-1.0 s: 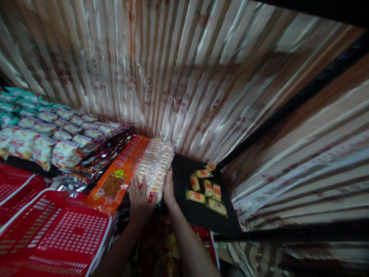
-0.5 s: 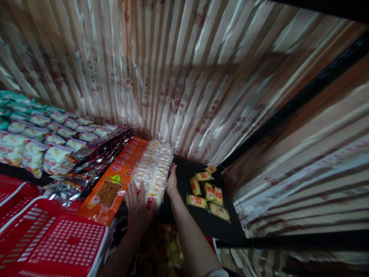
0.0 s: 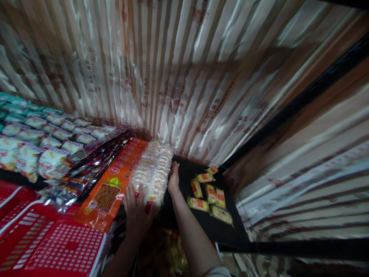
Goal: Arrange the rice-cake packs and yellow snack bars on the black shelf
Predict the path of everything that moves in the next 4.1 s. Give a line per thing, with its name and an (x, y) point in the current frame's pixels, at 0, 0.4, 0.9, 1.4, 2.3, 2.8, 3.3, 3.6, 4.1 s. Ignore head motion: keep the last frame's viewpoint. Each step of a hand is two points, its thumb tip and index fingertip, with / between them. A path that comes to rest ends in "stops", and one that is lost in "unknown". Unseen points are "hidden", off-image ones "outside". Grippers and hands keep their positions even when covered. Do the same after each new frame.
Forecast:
right hand: (178, 165)/(172, 160) (176, 161)/(169, 157) (176, 154)/(166, 153) (177, 152)/(168, 150) (177, 150)/(167, 150) (176, 155)/(168, 151) (177, 160)/(170, 155) (179, 166)/(172, 160) (182, 182)/(175, 173)

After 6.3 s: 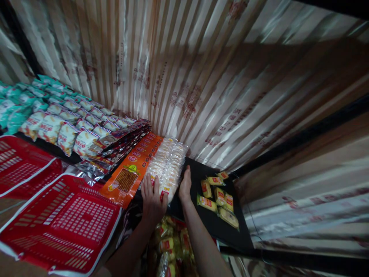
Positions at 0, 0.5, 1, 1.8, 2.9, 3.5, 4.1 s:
yellow snack bar with red label: hidden hidden hidden hidden hidden (194, 243) (198, 188)
left hand: (164, 192)/(156, 177) (164, 192)/(157, 177) (164, 193)/(157, 178) (166, 225)/(173, 224) (174, 224)/(175, 221) (187, 246)/(186, 246) (191, 196)/(190, 190)

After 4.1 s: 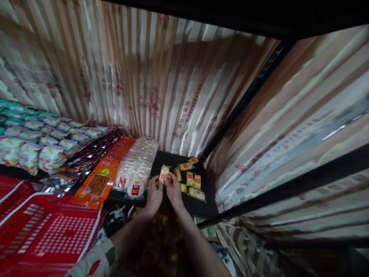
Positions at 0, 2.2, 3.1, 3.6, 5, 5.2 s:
yellow snack bar with red label: (164, 174) (161, 148) stops
left hand: (159, 182)/(159, 177) (155, 174)/(156, 164) (142, 187)/(124, 177) (142, 185)/(127, 175) stops
right hand: (165, 179)/(165, 172) (161, 151)/(160, 148) (137, 156)/(139, 151) (137, 157)/(139, 152) (137, 164)/(136, 156) (143, 178)/(141, 169)

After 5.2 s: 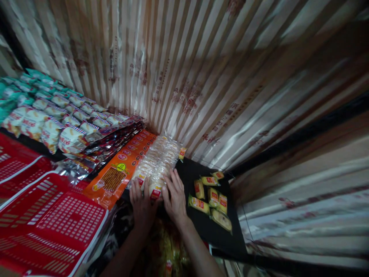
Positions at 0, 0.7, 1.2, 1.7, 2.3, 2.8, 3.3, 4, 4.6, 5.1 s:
left hand: (160, 195)/(146, 180) (155, 201)/(149, 186) (150, 203)/(154, 195) (150, 198)/(152, 193) (151, 198)/(153, 194) (144, 202)/(146, 188) (141, 225)/(149, 216) (157, 235)/(165, 234) (159, 141)/(164, 141) unknown
right hand: (164, 188)/(163, 176) (160, 209)/(158, 196) (161, 207)/(157, 195) (157, 197)/(160, 193) (159, 198)/(160, 195) (170, 239)/(168, 231) outside/(177, 263) (178, 252)/(177, 241) (185, 177)/(182, 174) (176, 136)/(173, 135)

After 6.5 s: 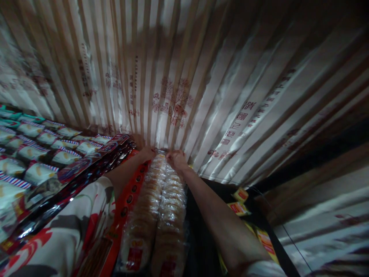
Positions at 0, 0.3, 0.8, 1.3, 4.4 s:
left hand: (155, 155)/(157, 157) (157, 153)/(158, 154) (156, 155)/(157, 154) (154, 159)/(155, 159) (149, 168)/(149, 168)
right hand: (169, 159)/(166, 159) (170, 157)/(167, 158) (166, 158)/(165, 160) (167, 159)/(166, 161) (163, 174)/(162, 177)

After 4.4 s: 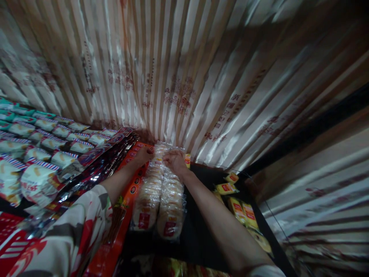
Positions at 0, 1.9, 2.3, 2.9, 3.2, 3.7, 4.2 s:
right hand: (165, 161)/(164, 163) (163, 164)/(163, 165) (160, 172)/(159, 172) (163, 171)/(160, 172) (163, 169)/(160, 167) (162, 175)/(160, 176) (162, 173)/(161, 174)

